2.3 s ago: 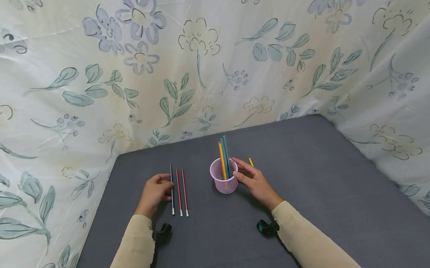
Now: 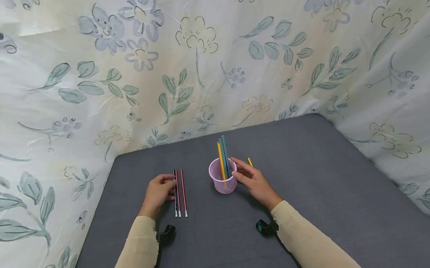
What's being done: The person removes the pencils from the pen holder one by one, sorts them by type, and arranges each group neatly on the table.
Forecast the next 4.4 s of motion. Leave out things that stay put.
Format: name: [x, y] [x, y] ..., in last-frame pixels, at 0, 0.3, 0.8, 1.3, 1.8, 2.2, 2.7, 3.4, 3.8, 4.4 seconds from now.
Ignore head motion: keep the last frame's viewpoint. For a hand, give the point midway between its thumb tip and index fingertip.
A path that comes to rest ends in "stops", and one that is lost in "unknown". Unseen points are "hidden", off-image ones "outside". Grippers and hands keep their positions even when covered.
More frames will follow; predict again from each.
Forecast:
teal pencil with eraser: [224, 158] [224, 158] [224, 158] [224, 158] [224, 158] [224, 158] [224, 158] [227, 158] [224, 158] [215, 156]
left hand: [176, 179] [179, 177] [193, 173] [208, 171] [215, 159] [223, 156] [226, 157] [231, 160] [226, 160] [216, 157]

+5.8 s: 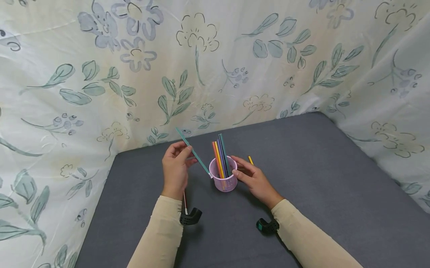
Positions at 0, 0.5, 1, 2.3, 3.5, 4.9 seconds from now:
teal pencil with eraser: [194, 153] [189, 159] [183, 171] [169, 186] [170, 190] [175, 190]
left hand: [190, 145] [186, 153] [182, 163] [168, 178] [170, 177] [216, 154]

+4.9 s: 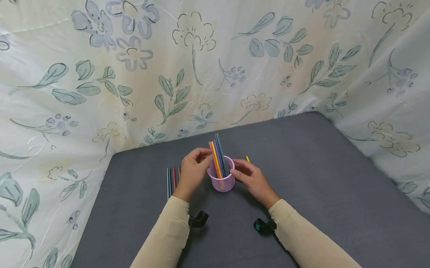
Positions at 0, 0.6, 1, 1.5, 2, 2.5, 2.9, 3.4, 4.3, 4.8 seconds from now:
dark blue striped pencil with eraser: [220, 157] [220, 157] [220, 157] [221, 157] [220, 156] [218, 154] [213, 152] [196, 155] [179, 172] [168, 180]
left hand: [213, 154] [217, 144] [218, 140] [220, 140] [216, 139] [213, 136] [204, 133] [184, 134] [173, 150] [164, 159]

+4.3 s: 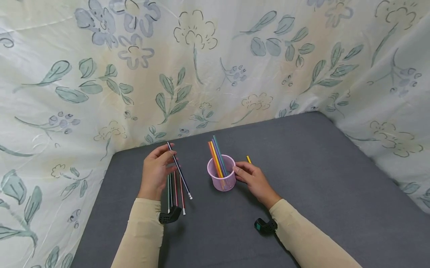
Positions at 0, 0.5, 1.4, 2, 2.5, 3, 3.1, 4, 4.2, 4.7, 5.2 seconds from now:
dark blue striped pencil with eraser: [179, 170] [169, 179] [163, 189] [166, 190] stops
left hand: [174, 148] [165, 158] [164, 172] [164, 174] [165, 173] [178, 163] [180, 162] [214, 151] [217, 148] [220, 148] [224, 148]

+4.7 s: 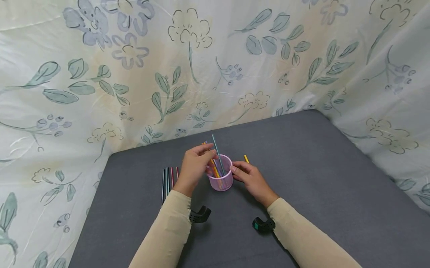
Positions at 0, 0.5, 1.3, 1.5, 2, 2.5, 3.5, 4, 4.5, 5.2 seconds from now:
teal pencil with eraser: [219, 156] [220, 157] [218, 157] [217, 155] [208, 151] [202, 149] [189, 155] [179, 165] [165, 174] [159, 190]
left hand: [217, 148] [221, 148] [218, 150] [217, 148] [209, 140] [198, 137] [186, 142] [178, 152] [163, 162] [160, 177]

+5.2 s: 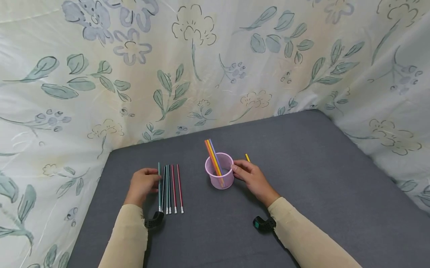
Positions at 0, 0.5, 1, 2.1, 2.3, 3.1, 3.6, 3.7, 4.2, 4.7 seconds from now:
purple colored pencil: [217, 159] [217, 159] [217, 159] [217, 159] [217, 159] [217, 159] [216, 158] [217, 157] [221, 154] [225, 148]
left hand: [160, 174] [161, 176] [178, 166] [210, 169] stops
right hand: [232, 166] [232, 166] [232, 166] [232, 165] [233, 164] [225, 149] [217, 149] [217, 150] [221, 150] [225, 143]

